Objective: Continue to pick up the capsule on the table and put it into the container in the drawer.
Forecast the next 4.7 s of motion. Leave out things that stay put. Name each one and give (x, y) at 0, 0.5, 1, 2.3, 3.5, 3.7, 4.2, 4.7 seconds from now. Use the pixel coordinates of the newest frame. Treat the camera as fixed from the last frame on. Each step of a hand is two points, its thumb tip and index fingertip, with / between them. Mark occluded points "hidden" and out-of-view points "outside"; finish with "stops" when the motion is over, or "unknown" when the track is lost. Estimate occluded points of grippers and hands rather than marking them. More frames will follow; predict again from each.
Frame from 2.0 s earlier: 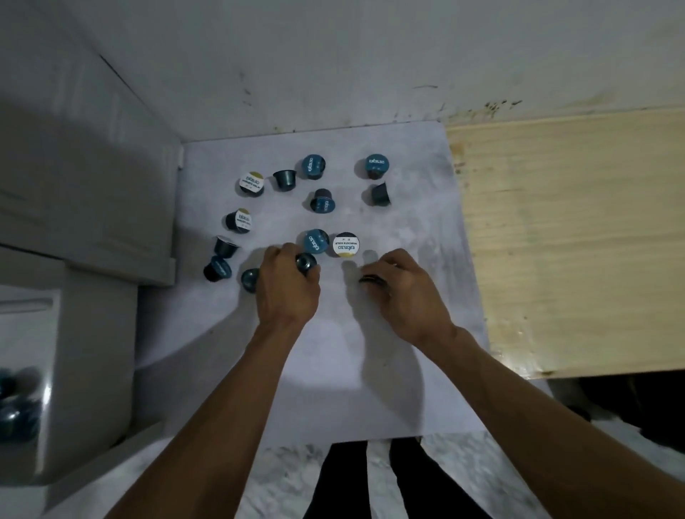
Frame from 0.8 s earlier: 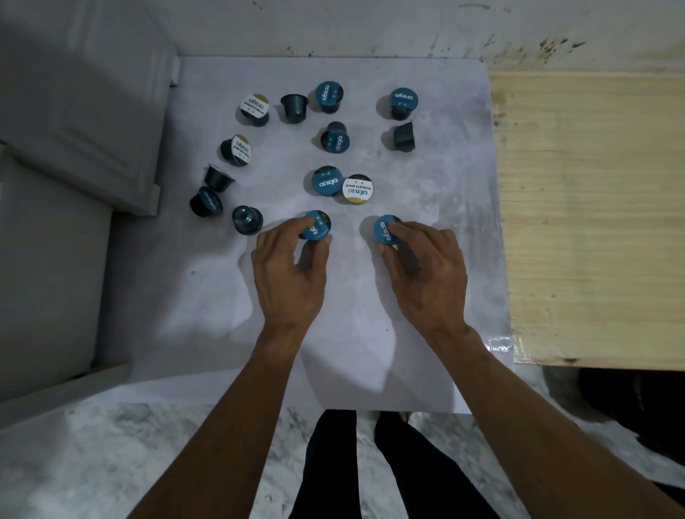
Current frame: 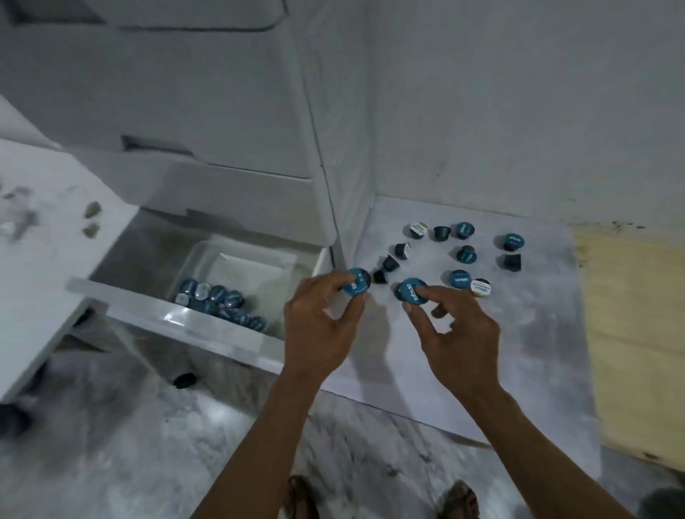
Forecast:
teal coffee capsule: (356, 281) (151, 272) (229, 275) (252, 298) stops
teal coffee capsule: (413, 291) (240, 286) (262, 287) (266, 303) stops
left hand: (361, 296)/(354, 275) (156, 283)/(151, 270) (227, 280)/(226, 273) (244, 293)/(259, 286) (209, 251)/(213, 237) (202, 258)/(204, 243) (363, 313)/(367, 299) (445, 307)/(442, 287)
right hand: (411, 308)/(422, 291) (230, 300)/(237, 284) (257, 288)/(261, 281) (263, 294)/(262, 296) (246, 258)/(263, 245) (232, 270)/(258, 257) (405, 355)/(427, 339) (525, 326)/(534, 314)

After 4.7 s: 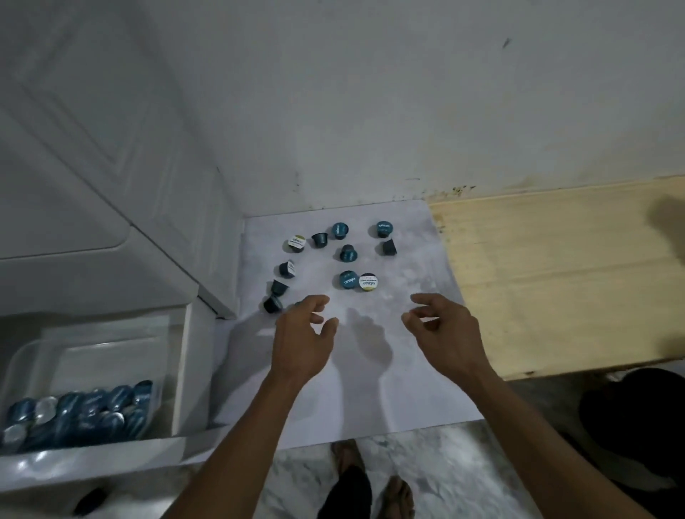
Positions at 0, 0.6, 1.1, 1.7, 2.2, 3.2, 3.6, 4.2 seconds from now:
teal coffee capsule: (348, 279) (349, 279) (349, 277) (342, 281) (158, 342) outside outside (8, 375)
white-lidded coffee capsule: (368, 281) (368, 282) (377, 278) (378, 271) (256, 301) (28, 372) (54, 368) (63, 369)
left hand: (335, 320)/(327, 300) (352, 290)/(344, 272) (354, 284)/(343, 274) (348, 289)/(336, 278) (178, 353)/(152, 339) outside (13, 387)/(17, 375) (27, 384)/(30, 374)
right hand: (407, 313)/(412, 298) (363, 289)/(368, 274) (376, 286)/(381, 273) (380, 280)/(386, 267) (262, 320)/(261, 297) (19, 389)/(22, 376) (47, 378)/(47, 368) (63, 381)/(57, 369)

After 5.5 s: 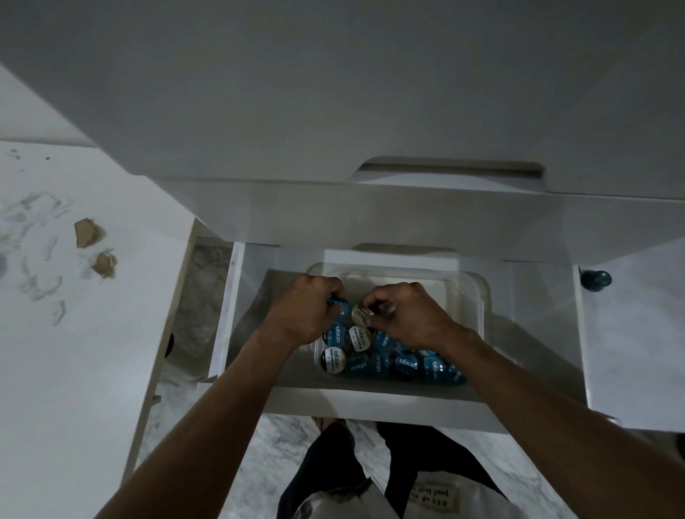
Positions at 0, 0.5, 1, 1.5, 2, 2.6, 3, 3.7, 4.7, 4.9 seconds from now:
teal coffee capsule: outside outside outside outside outside outside outside outside outside (575, 386)
left hand: (342, 304)/(345, 296) (341, 304)/(345, 296) (382, 320)/(380, 298) outside outside outside outside outside outside (587, 408)/(595, 383)
right hand: (365, 321)/(360, 306) (362, 310)/(359, 290) (392, 318)/(405, 292) outside outside outside outside outside outside outside

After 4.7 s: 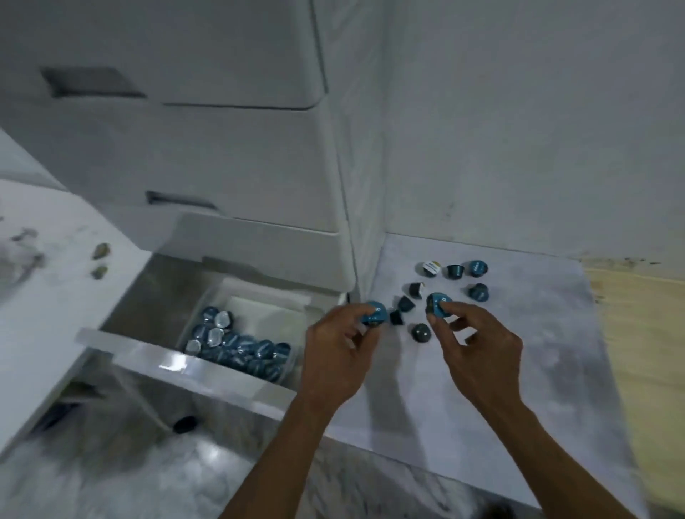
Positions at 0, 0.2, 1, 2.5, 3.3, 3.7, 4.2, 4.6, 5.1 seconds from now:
teal coffee capsule: (374, 314) (242, 337) (225, 313) (231, 319) (221, 332) stops
teal coffee capsule: (438, 305) (336, 326) (256, 322) (254, 327) (249, 330) stops
left hand: (374, 329)/(376, 309) (244, 352)/(243, 331) (225, 322)/(230, 310) (235, 321)/(240, 315) (251, 327)/(250, 312) (371, 397)/(373, 379) (492, 325)/(490, 310) (478, 296)/(475, 277) (480, 283)/(478, 282)
right hand: (435, 320)/(444, 308) (331, 343)/(341, 329) (254, 331)/(256, 320) (255, 331)/(255, 323) (272, 330)/(291, 315) (421, 402)/(438, 385) (573, 320)/(576, 311) (503, 283)/(502, 271) (478, 280)/(475, 269)

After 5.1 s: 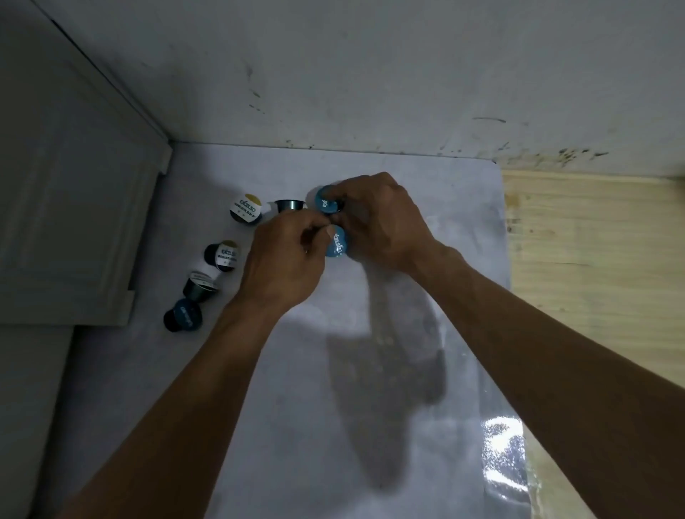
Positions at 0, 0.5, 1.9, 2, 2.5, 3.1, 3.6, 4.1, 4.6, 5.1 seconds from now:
teal coffee capsule: (335, 241) (331, 237) hidden hidden outside outside outside outside outside outside
teal coffee capsule: (327, 199) (363, 209) hidden hidden outside outside outside outside stops
left hand: (328, 228)/(328, 224) (338, 250)/(325, 233) unknown
right hand: (330, 219)/(328, 198) (362, 226)/(370, 209) unknown

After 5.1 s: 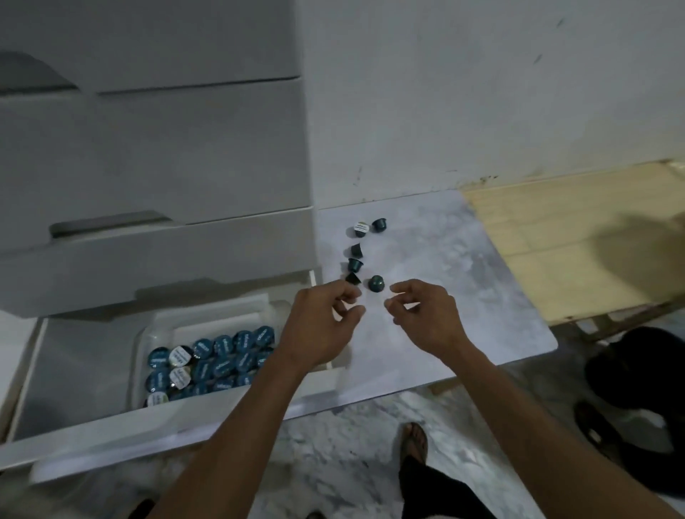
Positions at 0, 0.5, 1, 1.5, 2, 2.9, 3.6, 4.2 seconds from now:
teal coffee capsule: (352, 278) (352, 278) (353, 280) (356, 283) (358, 284) (254, 295) (144, 327) (168, 333)
white-lidded coffee capsule: (376, 284) (376, 284) (374, 286) (390, 276) (391, 278) (321, 269) (186, 320) (189, 329)
left hand: (362, 308)/(360, 297) (353, 284)/(350, 268) (357, 281)/(354, 273) (365, 282)/(358, 279) (368, 285)/(357, 280) (259, 307)/(246, 292) (141, 332)/(138, 320) (162, 336)/(161, 331)
right hand: (388, 300)/(391, 292) (392, 280)/(385, 265) (380, 282)/(375, 280) (392, 280)/(388, 270) (394, 284)/(397, 274) (321, 284)/(326, 267) (183, 326)/(183, 318) (186, 331)/(187, 323)

